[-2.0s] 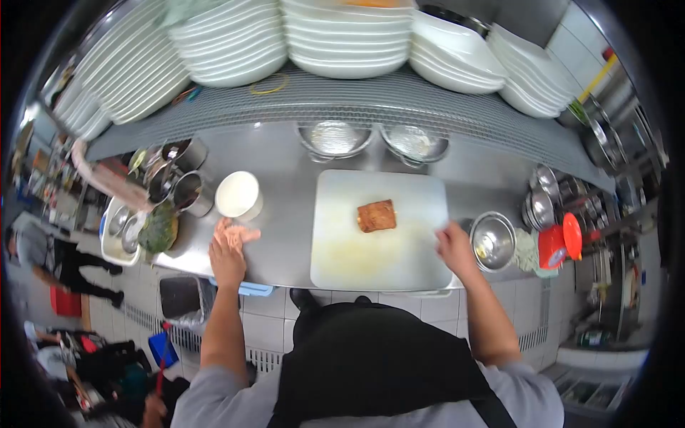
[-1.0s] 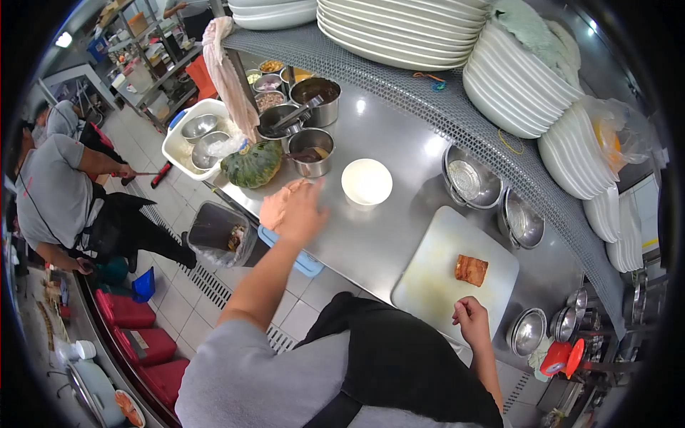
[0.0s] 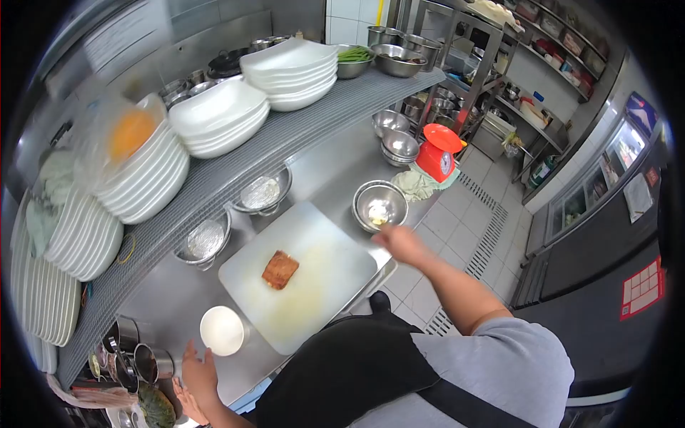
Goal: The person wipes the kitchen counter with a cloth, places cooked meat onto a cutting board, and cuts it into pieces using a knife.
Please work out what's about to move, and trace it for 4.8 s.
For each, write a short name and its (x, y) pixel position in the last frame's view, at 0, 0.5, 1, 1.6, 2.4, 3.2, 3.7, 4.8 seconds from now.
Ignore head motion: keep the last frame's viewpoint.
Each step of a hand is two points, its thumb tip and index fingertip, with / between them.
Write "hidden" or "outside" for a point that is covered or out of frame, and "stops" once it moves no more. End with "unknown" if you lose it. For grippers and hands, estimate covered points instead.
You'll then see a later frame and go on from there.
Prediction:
knife with orange handle: hidden (462, 143) (484, 147) (513, 154) (375, 248) (371, 266) (367, 267) (365, 238)
block of cooked pork: (279, 270) (279, 270) (279, 270) (279, 270) (279, 270) (279, 270) (279, 270) (306, 262)
left hand: (210, 353)/(191, 342) (305, 307)/(292, 306) (311, 282)/(294, 277) (284, 258)/(282, 258) (317, 346)/(319, 348) (293, 390)/(298, 385) (247, 407)/(233, 414) (311, 284)/(277, 266)
right hand: (377, 238)/(383, 236) (465, 145)/(469, 134) (457, 146)/(456, 143) (529, 138)/(528, 136) (415, 253)/(407, 242) (410, 263)/(410, 254) (399, 267)/(404, 258) (397, 248)/(406, 246)

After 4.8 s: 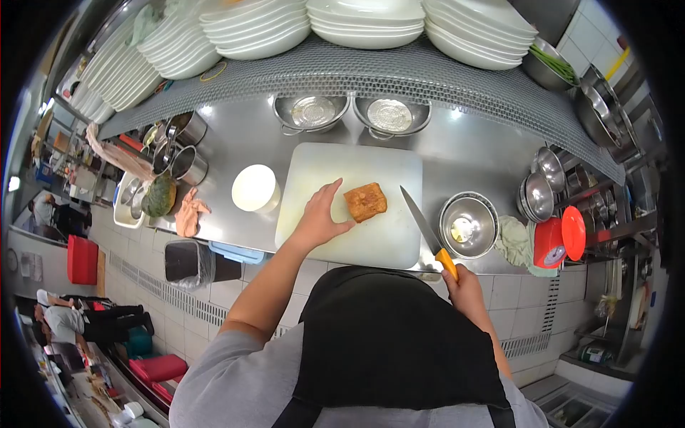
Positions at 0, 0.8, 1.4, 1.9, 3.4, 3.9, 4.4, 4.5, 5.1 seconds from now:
knife with orange handle: (430, 235) (410, 222) (379, 218) (374, 218) (398, 207) (360, 224) (356, 232) (353, 226) (362, 235)
block of cooked pork: (365, 202) (355, 215) (357, 211) (358, 210) (347, 215) stops
left hand: (350, 222)/(339, 182) (353, 230)/(351, 196) (356, 218)/(351, 194) (358, 222)/(350, 196) (319, 226)/(314, 209) (337, 223)/(334, 206) (343, 223)/(341, 205) stops
right hand: (443, 272)/(451, 279) (422, 265)/(427, 236) (397, 260)/(394, 229) (398, 260)/(390, 229) (412, 251)/(411, 220) (383, 264)/(376, 232) (376, 273)/(373, 239) stops

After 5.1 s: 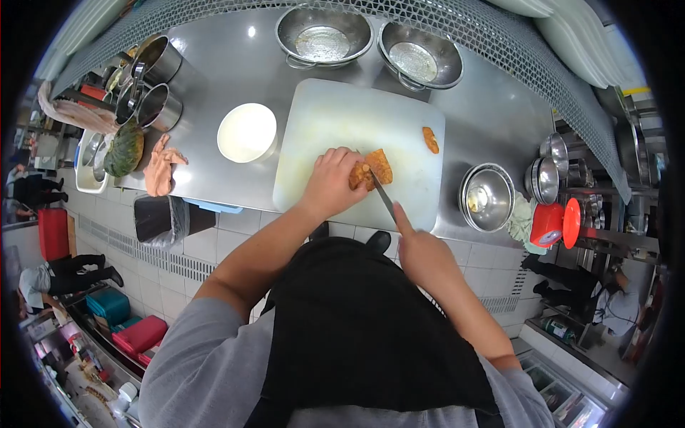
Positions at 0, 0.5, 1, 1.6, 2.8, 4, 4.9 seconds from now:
knife with orange handle: (385, 199) (385, 159) (382, 196) (387, 197) (395, 182) (373, 162) (365, 186)
left hand: (360, 184)/(360, 161) (355, 181)/(355, 159) (360, 182)/(357, 155) (359, 182)/(352, 148) (367, 154)/(361, 147) (369, 164)/(363, 150) (346, 183)/(326, 150)
right hand: (398, 238)/(395, 202) (403, 221)/(403, 178) (402, 242)/(397, 205) (410, 250)/(408, 213) (419, 216)/(413, 183) (394, 222)/(391, 187) (392, 239)/(386, 200)

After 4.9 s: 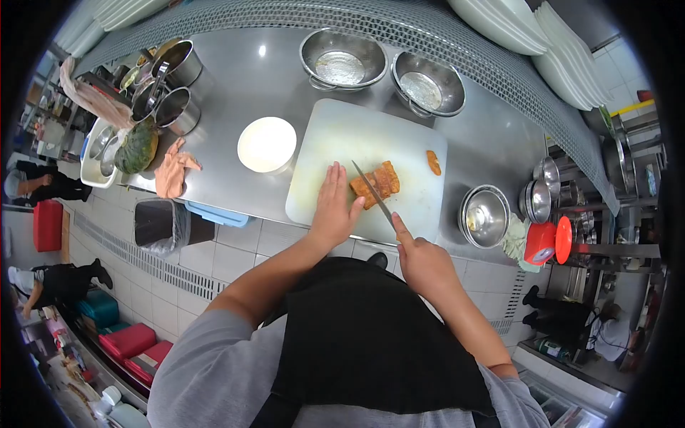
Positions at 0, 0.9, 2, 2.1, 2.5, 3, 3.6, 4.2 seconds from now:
knife with orange handle: (379, 200) (378, 204) (393, 210) (400, 211) (421, 224) (414, 234) (416, 231) (442, 230)
thick pork belly slice: hidden hidden (348, 197) (349, 195) (351, 197) (321, 164) stops
thick pork belly slice: hidden hidden hidden hidden hidden hidden (359, 195) (360, 179)
left hand: (358, 198)/(342, 167) (368, 199)/(349, 168) (353, 216)/(347, 181) (352, 220)/(351, 188) (357, 217)/(353, 180) (359, 193)/(365, 157) (366, 210)/(362, 173) (352, 193)/(369, 155)
right hand: (402, 250)/(397, 214) (400, 243)/(396, 212) (404, 259)/(408, 225) (409, 259)/(415, 226) (422, 267)/(434, 237) (410, 277)/(426, 248) (415, 273)/(429, 244) (439, 268)/(453, 241)

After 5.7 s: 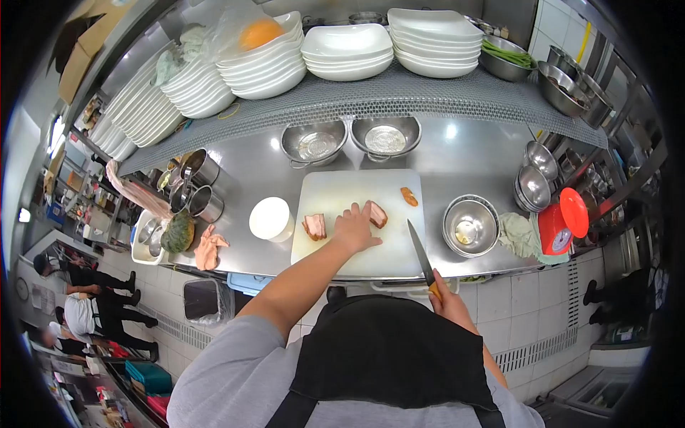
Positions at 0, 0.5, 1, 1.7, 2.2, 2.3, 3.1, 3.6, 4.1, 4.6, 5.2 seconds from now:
knife with orange handle: (424, 262) (426, 262) (423, 255) (402, 256) (388, 240) (392, 246) (393, 234) (394, 236) (396, 238) (387, 244) (391, 250)
block of cooked pork: (376, 214) (375, 215) (390, 238) stops
left hand: (377, 239)/(365, 202) (353, 249)/(353, 220) (390, 252)/(386, 226) (383, 250)/(377, 237) (385, 252)/(376, 238) (384, 251)/(376, 238) (391, 246)/(383, 231) (391, 246)/(385, 234) (387, 247)/(383, 232) (378, 252)/(373, 238) (379, 249)/(372, 236)
right hand: (430, 297)/(436, 269) (435, 300)/(440, 272) (435, 289)/(436, 263) (428, 289)/(417, 262) (412, 274)/(404, 250) (418, 279)/(408, 254) (420, 272)/(410, 245) (423, 270)/(410, 244) (416, 273)/(408, 247) (411, 277)/(401, 252) (412, 278)/(402, 254)

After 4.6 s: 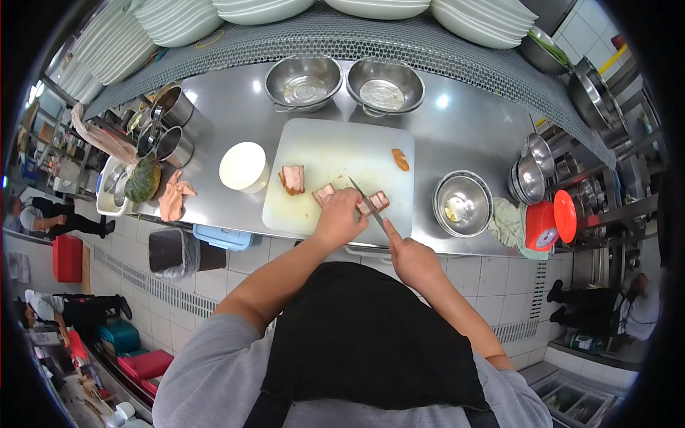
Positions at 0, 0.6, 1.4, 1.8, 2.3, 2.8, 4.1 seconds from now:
knife with orange handle: (372, 210) (376, 217) (397, 211) (402, 218) (396, 208) (405, 199) (371, 220)
block of cooked pork: (372, 203) (373, 202) (375, 204) (380, 200) (376, 187) (366, 163) (366, 163)
thick pork belly slice: (323, 195) (323, 195) (323, 195) (323, 195) (323, 195) (323, 195) (358, 207)
left hand: (360, 216)/(358, 200) (362, 212)/(356, 197) (371, 217)/(362, 188) (381, 216)/(364, 192) (374, 201)/(365, 179) (335, 173)/(339, 152) (357, 219)/(348, 199)
right hand: (395, 249)/(388, 220) (397, 251)/(388, 222) (410, 253)/(408, 223) (416, 257)/(415, 229) (408, 248)/(407, 219) (415, 239)/(417, 209) (401, 263)/(390, 232)

